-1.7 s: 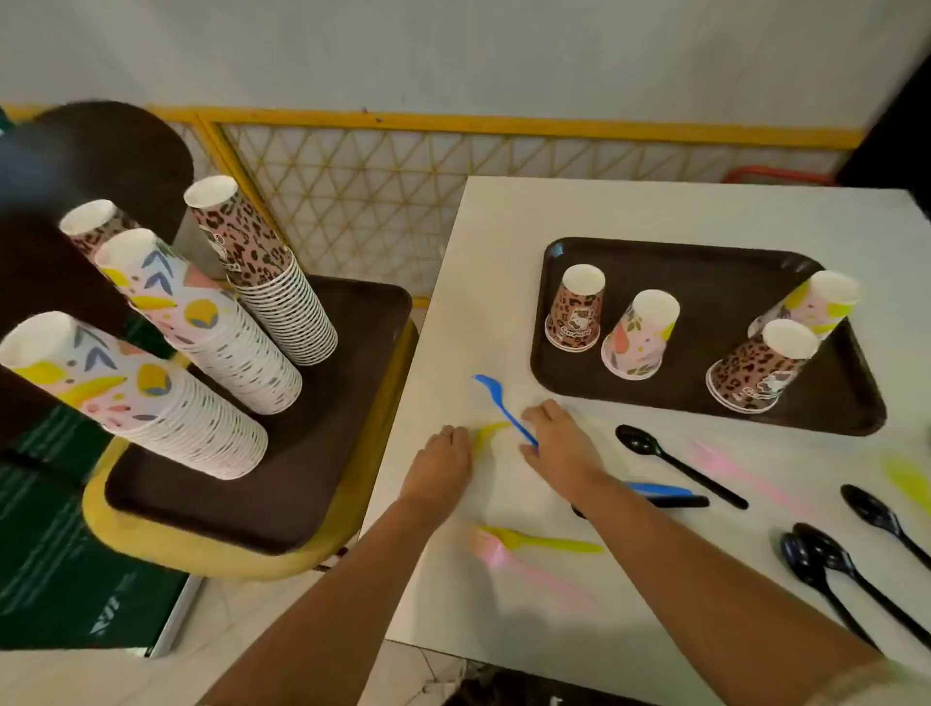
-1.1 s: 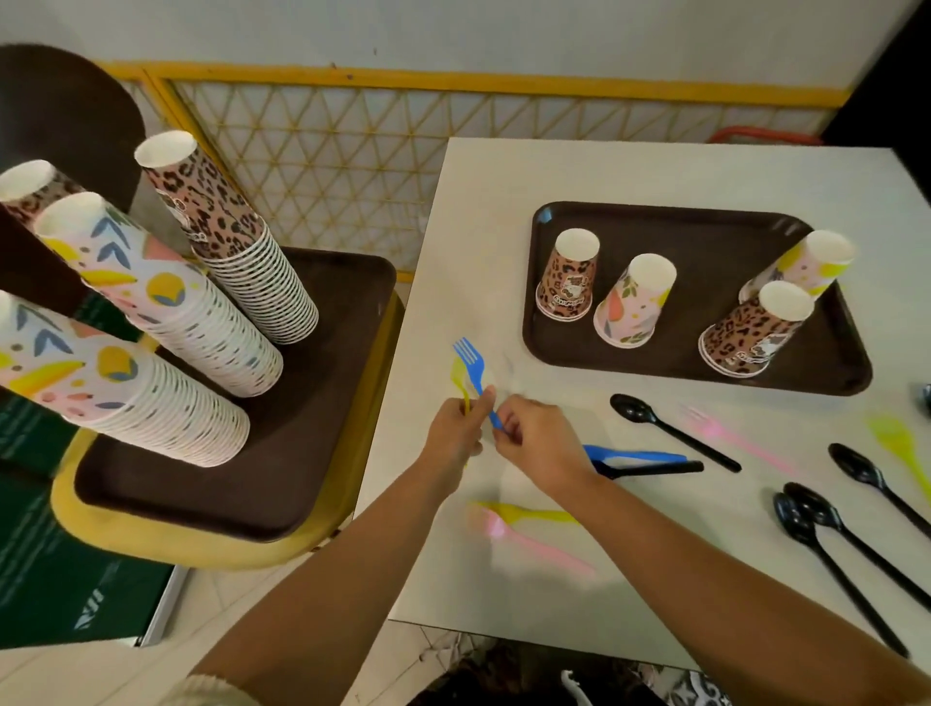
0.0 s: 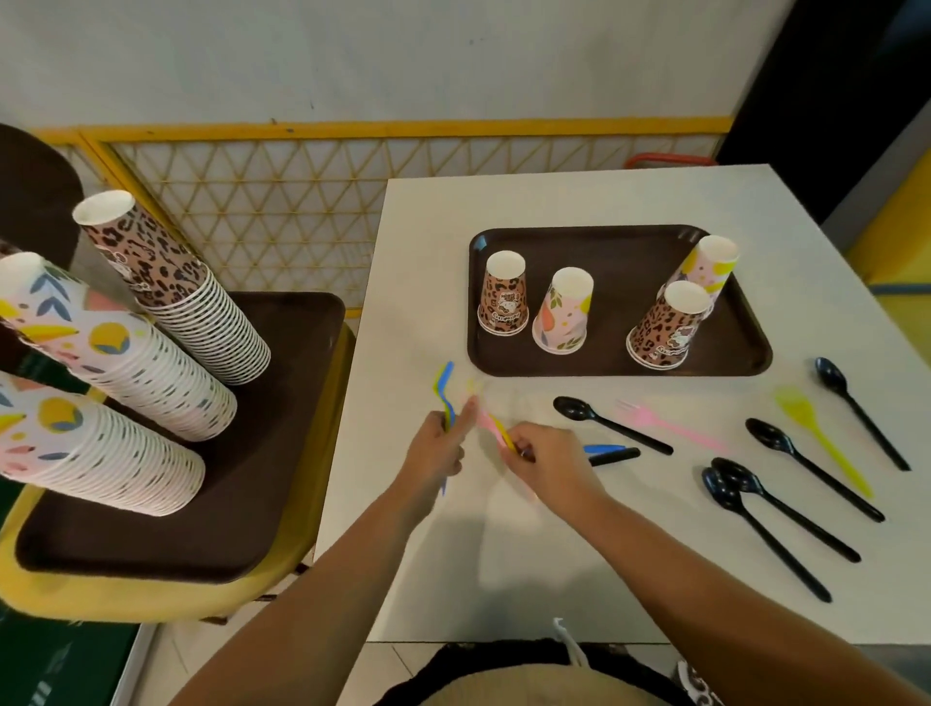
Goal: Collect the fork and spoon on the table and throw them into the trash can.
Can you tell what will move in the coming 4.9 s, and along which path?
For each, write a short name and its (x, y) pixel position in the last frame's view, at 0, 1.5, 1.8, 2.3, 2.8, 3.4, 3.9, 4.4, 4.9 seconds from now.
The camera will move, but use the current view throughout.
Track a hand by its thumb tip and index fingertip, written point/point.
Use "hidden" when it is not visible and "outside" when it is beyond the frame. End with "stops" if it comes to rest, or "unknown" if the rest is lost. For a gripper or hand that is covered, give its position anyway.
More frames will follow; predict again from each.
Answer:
bunch of plastic forks and spoons: hidden (499, 427) (515, 415) (579, 394) (595, 391) (603, 387) (657, 386) (707, 399) (748, 394)
blue plastic spoon: (601, 448) (595, 413) (575, 442) hidden hidden hidden hidden hidden hidden
black plastic spoon: (608, 457) (579, 412) (565, 446) hidden hidden hidden hidden hidden hidden
black plastic spoon: (611, 424) (602, 406) (586, 431) (601, 396) hidden hidden hidden hidden hidden
pink plastic fork: (671, 426) (671, 426) (671, 426) (671, 426) (642, 415) (662, 401) (740, 490) (743, 480) (812, 423)
black plastic spoon: (764, 531) (764, 531) (764, 531) (764, 531) (764, 531) (764, 531) (746, 498) (770, 489) hidden
black plastic spoon: (783, 507) (783, 507) (783, 507) (783, 507) (783, 507) (783, 507) (729, 478) (749, 463) hidden
left hand: (475, 394)/(460, 425) (509, 430)/(518, 448) (530, 424)/(532, 440) (623, 401)/(614, 420) (609, 378)/(607, 397) (624, 367)/(632, 379) (678, 384)/(677, 399) (731, 402)/(725, 427) (770, 395)/(770, 417)
right hand: (500, 443)/(508, 454) (611, 432)/(604, 398) (597, 444)/(594, 420) (606, 424)/(604, 413) (669, 418)/(654, 393) (687, 413)/(686, 399) (736, 513)/(762, 477) (776, 492)/(779, 485) (794, 462)/(837, 424)

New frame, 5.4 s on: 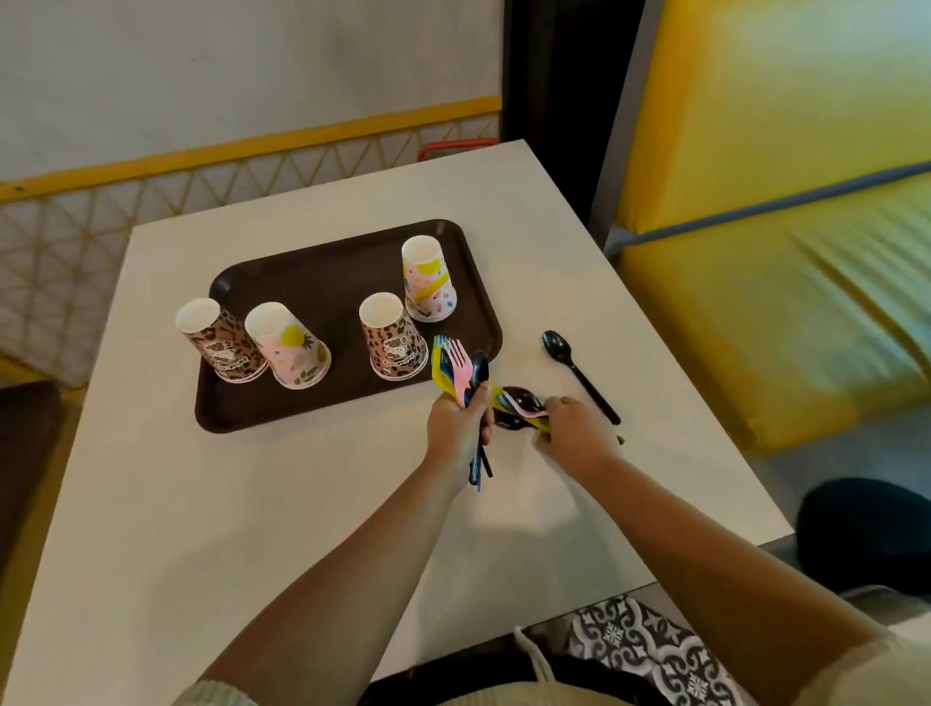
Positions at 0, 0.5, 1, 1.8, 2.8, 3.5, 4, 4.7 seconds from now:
bunch of plastic forks and spoons: (465, 393) (474, 385) (485, 389) (545, 408) outside (858, 663) hidden hidden
pink plastic fork: (529, 410) (548, 373) (575, 356) (610, 400) outside outside hidden hidden
black plastic spoon: (579, 376) (579, 376) (574, 346) hidden hidden hidden hidden hidden
bunch of black plastic spoons: (528, 406) (549, 366) (574, 353) (613, 386) outside outside hidden hidden
yellow plastic fork: (516, 410) (514, 355) (545, 340) (570, 401) stops
white trash can swing lid: (899, 660) (899, 660) (899, 660) (899, 660) (899, 660) outside outside outside
left hand: (485, 383)/(489, 412) (494, 379)/(491, 397) (504, 388)/(503, 396) (559, 408)/(558, 420) outside (867, 678)/(853, 686) (873, 666)/(858, 671) (922, 608)/(916, 587)
right hand: (540, 425)/(547, 410) (562, 392)/(568, 380) (581, 377)/(582, 373) (608, 411)/(615, 408) outside (875, 699)/(863, 702) (880, 674)/(875, 668) outside/(929, 606)

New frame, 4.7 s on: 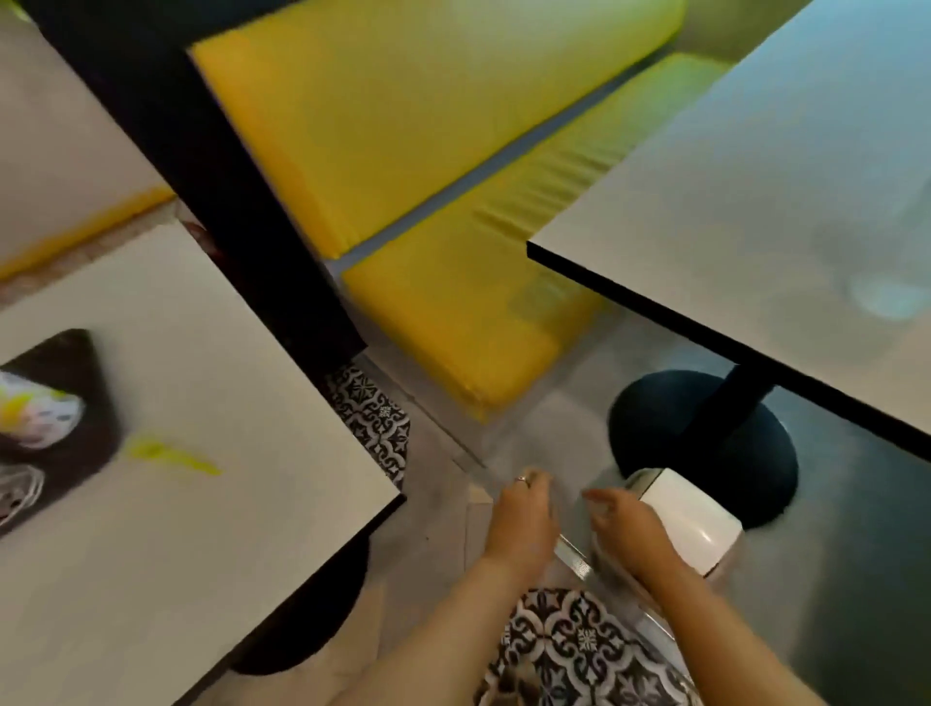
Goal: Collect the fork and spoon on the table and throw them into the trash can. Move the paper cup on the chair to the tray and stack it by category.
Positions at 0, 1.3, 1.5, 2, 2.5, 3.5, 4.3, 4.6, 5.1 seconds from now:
yellow plastic fork: (172, 456) (172, 456) (172, 456) (139, 456) (117, 471) (662, 575) hidden hidden hidden
left hand: (546, 500)/(549, 482) outside outside (103, 522)/(97, 497) (117, 475)/(108, 478) (662, 581)/(657, 570) (595, 504)/(598, 490) (423, 432)/(423, 406) outside
right hand: (588, 512)/(578, 490) outside outside (173, 473)/(163, 446) (145, 490)/(139, 478) (667, 586)/(665, 582) (611, 505)/(604, 491) (464, 418)/(451, 403) outside

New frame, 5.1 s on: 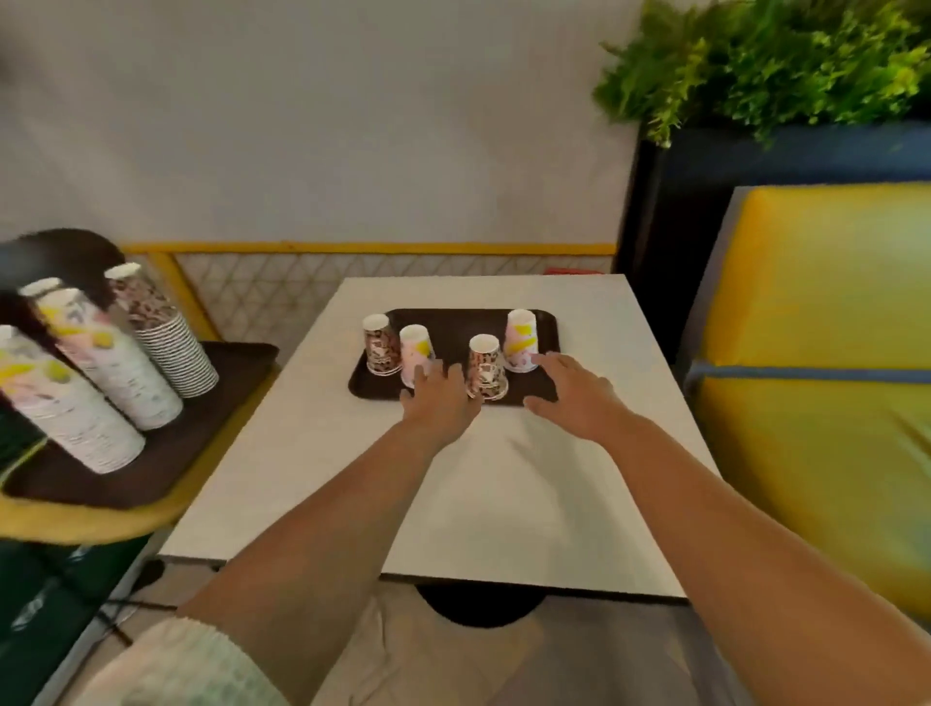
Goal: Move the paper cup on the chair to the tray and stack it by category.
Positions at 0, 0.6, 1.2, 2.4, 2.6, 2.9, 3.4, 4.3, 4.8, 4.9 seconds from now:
stack of pink fruit-print paper cups: (70, 405) (70, 405) outside outside (13, 309) (124, 281) (317, 284) (328, 286) (331, 323) (332, 321)
pink fruit-print paper cup: hidden hidden hidden hidden hidden hidden hidden (354, 270) (405, 262) (404, 288)
left hand: (483, 394)/(460, 366) (224, 362)/(182, 335) (40, 365)/outside (143, 433)/(100, 413) (164, 412)/(124, 386) (254, 389)/(232, 366) (385, 386)/(365, 356) (380, 393)/(369, 360) (362, 393)/(350, 367) (363, 390)/(350, 364)
right hand: (531, 397)/(540, 353) (257, 341)/(256, 296) (43, 347)/(32, 308) (41, 336)/(62, 307) (70, 310)/(99, 265) (174, 281)/(218, 230) (334, 286)/(355, 242) (349, 266)/(366, 245) (404, 246)/(428, 247) (400, 277)/(427, 268)

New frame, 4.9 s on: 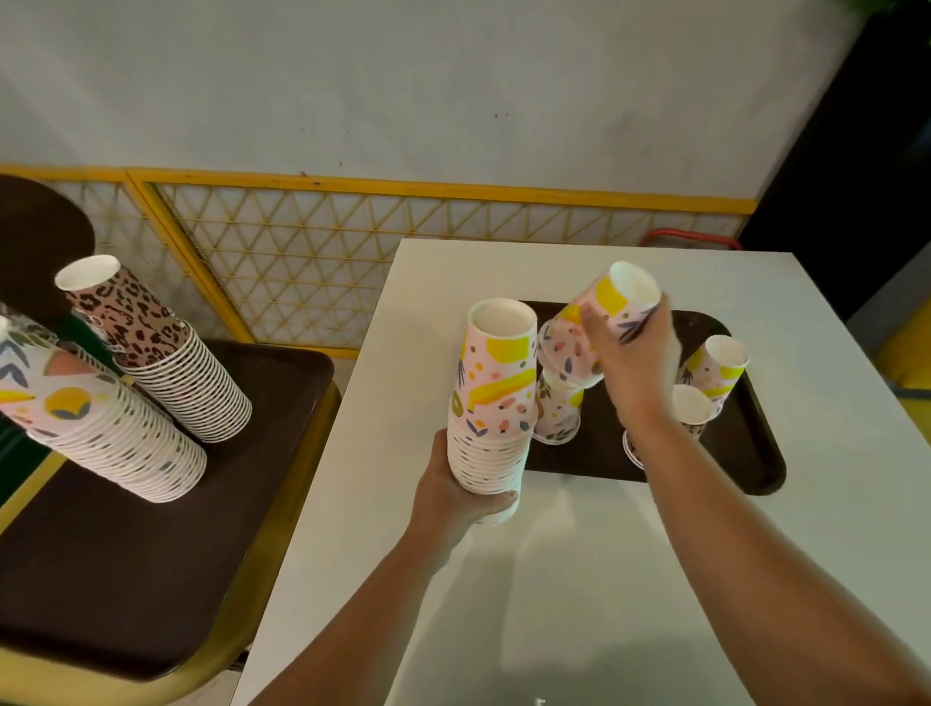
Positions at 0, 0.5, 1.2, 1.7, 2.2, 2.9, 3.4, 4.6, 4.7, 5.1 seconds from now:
stack of pink fruit-print paper cups: (493, 408) (510, 398) (528, 433) (506, 403) (518, 399) (534, 436) (514, 412) (540, 407) (532, 440) (518, 415)
pink fruit-print paper cup: (594, 326) (572, 412) (572, 412) (572, 412) hidden hidden hidden hidden hidden hidden
pink fruit-print paper cup: hidden hidden (569, 333) (605, 329) (570, 397) (570, 397) (570, 397) hidden hidden hidden
pink fruit-print paper cup: hidden hidden hidden hidden hidden (561, 352) (628, 290) hidden hidden (574, 386)
pink fruit-print paper cup: hidden hidden hidden hidden hidden hidden hidden hidden (552, 368) (631, 271)
left hand: (521, 500)/(477, 431) (537, 489)/(487, 422) (554, 501)/(506, 428) (538, 490)/(489, 420) (547, 489)/(499, 420) (562, 500)/(514, 427) (547, 493)/(496, 424) (564, 492)/(515, 418) (563, 492)/(514, 418) (551, 488)/(506, 424)
right hand: (584, 305)/(622, 285) (546, 316)/(563, 272) (565, 303)/(586, 268) (602, 307)/(638, 283) (582, 332)/(621, 294) (561, 326)/(581, 282) (651, 251)/(665, 241) (533, 363)/(556, 315) (540, 353)/(563, 305) (630, 248)/(668, 219)

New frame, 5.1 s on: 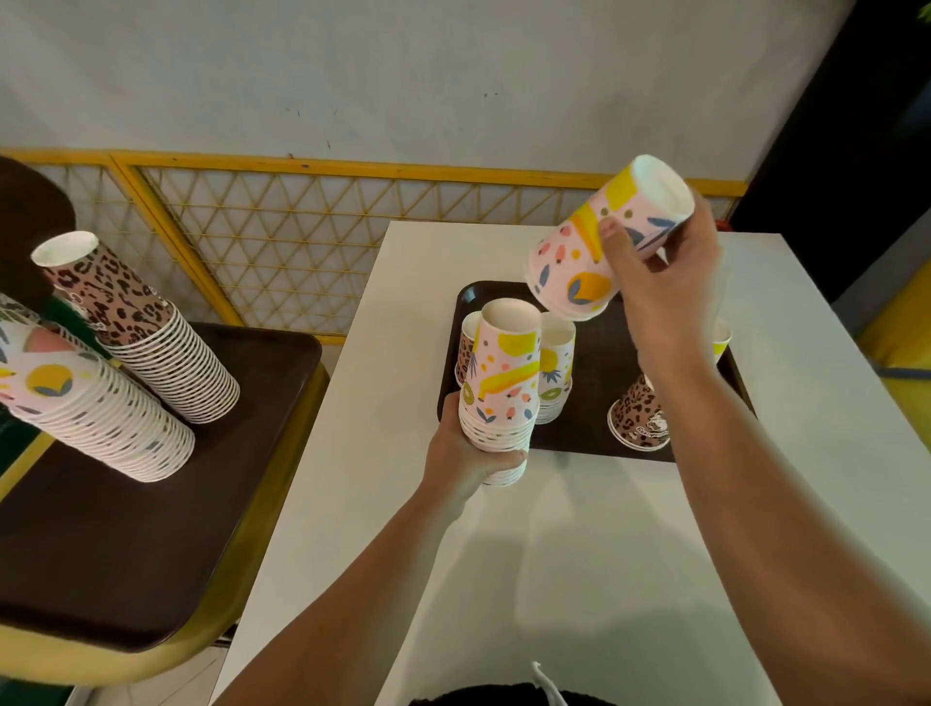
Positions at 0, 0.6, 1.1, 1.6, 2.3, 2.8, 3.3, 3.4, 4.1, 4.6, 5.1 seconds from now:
stack of pink fruit-print paper cups: (500, 390) (508, 386) (521, 384) (507, 418) (495, 393) (512, 384) (509, 412) (504, 397) (512, 383) (517, 423) (510, 386)
pink fruit-print paper cup: (607, 240) (557, 353) hidden hidden hidden hidden hidden hidden hidden hidden hidden
pink fruit-print paper cup: hidden hidden hidden (540, 310) (557, 332) (561, 364) (561, 364) (561, 364) hidden hidden hidden
pink fruit-print paper cup: hidden hidden hidden hidden hidden hidden (550, 294) (584, 244) (570, 347) stops
pink fruit-print paper cup: hidden hidden hidden hidden hidden hidden hidden hidden hidden (538, 343) (594, 257)
left hand: (532, 460)/(490, 400) (537, 457)/(494, 394) (545, 461)/(502, 387) (538, 463)/(496, 395) (529, 455)/(485, 399) (547, 448)/(504, 385) (545, 456)/(503, 393) (538, 454)/(495, 395) (547, 439)/(501, 378) (558, 449)/(513, 380) (549, 436)/(498, 382)
right hand: (605, 218)/(645, 190) (548, 328)/(592, 284) (504, 346)/(529, 294) (528, 286)/(555, 243) (535, 323)/(572, 282) (490, 348)/(521, 285) (534, 278)/(566, 236) (573, 220)/(615, 186) (512, 342)/(552, 278) (530, 335)/(553, 286) (579, 248)/(625, 205)

